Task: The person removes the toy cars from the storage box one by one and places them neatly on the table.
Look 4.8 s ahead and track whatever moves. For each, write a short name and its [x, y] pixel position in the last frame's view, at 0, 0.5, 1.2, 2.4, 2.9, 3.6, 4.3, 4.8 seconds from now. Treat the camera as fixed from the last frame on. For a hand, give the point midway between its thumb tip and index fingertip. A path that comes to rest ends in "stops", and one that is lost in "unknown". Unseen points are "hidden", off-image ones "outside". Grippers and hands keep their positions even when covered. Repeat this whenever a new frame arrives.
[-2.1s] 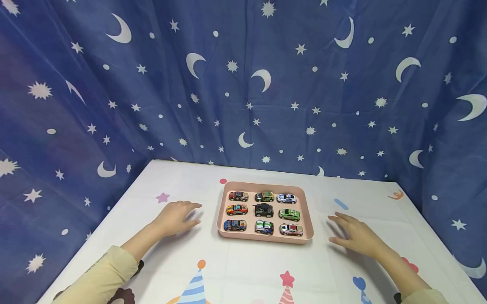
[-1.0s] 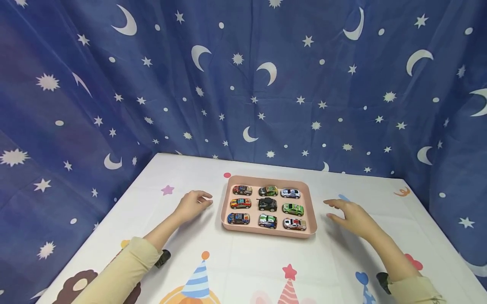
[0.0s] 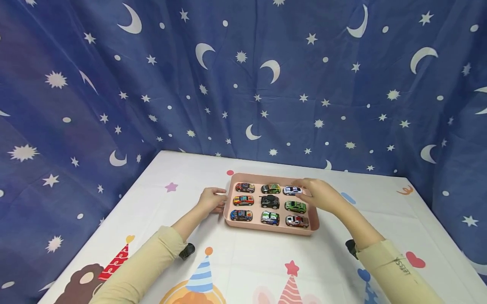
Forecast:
right hand: [293, 190] [278, 187] [260, 184] [247, 186] [246, 189] [247, 188] [250, 189] [254, 187]

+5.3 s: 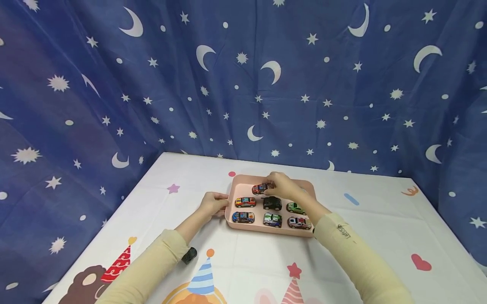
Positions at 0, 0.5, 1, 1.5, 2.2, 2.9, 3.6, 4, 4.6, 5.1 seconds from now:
red and black toy car: [262, 188] [274, 185] [289, 185] [310, 189] [327, 194] [327, 197] stops
right hand: [262, 189] [274, 186] [291, 186] [313, 190] [328, 196] [328, 199] [331, 199] [330, 193] [316, 184] [301, 182]

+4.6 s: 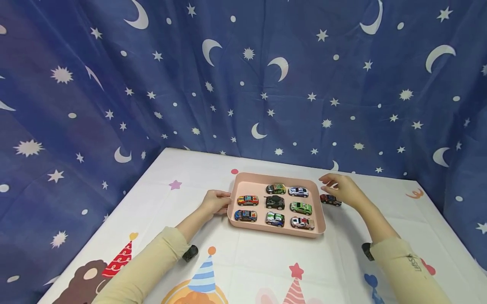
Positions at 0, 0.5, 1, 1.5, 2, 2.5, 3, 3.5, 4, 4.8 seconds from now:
orange and yellow toy car: [248, 200] [248, 200] [248, 200] [248, 200] [248, 200] [247, 201] [250, 196] [254, 188] [261, 184] [278, 181]
right hand: [320, 184] [306, 182] [275, 182] [255, 188] [248, 198] [247, 201] [251, 197] [254, 189] [261, 185] [278, 183]

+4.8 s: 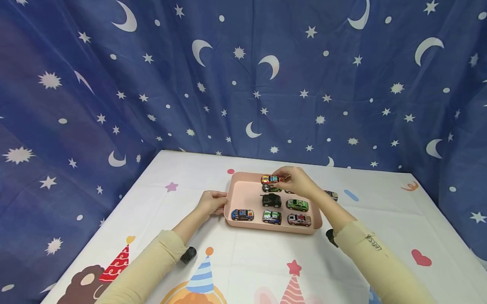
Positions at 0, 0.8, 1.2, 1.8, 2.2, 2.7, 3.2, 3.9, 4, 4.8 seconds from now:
orange and yellow toy car: [272, 179] [305, 190] [322, 196] [331, 205] [329, 209] stops
right hand: [272, 181] [308, 191] [323, 199] [332, 206] [330, 210] [328, 211] [330, 211] [331, 210] [331, 210] [315, 196]

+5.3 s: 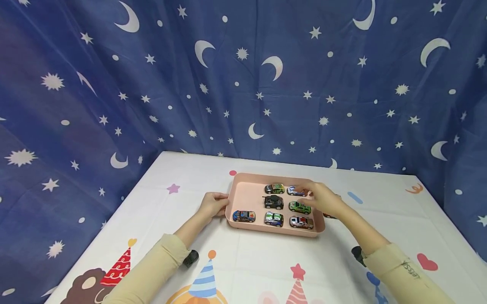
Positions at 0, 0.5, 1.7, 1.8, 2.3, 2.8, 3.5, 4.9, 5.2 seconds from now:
blue toy car with orange markings: [244, 216] [244, 216] [244, 216] [244, 216] [241, 216] [246, 211] [255, 207] [308, 209] [323, 213]
right hand: [294, 195] [269, 197] [244, 209] [244, 211] [243, 217] [249, 212] [256, 208] [313, 209] [327, 213]

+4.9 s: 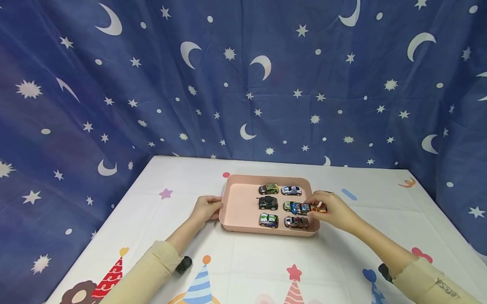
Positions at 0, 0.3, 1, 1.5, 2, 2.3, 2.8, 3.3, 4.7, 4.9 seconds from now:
blue toy car with orange markings: [301, 209] [316, 212] [331, 216] [331, 223] [331, 226] stops
right hand: [306, 209] [320, 212] [334, 217] [334, 223] [334, 227] [333, 228] [334, 221] [329, 209] [282, 184] [274, 183]

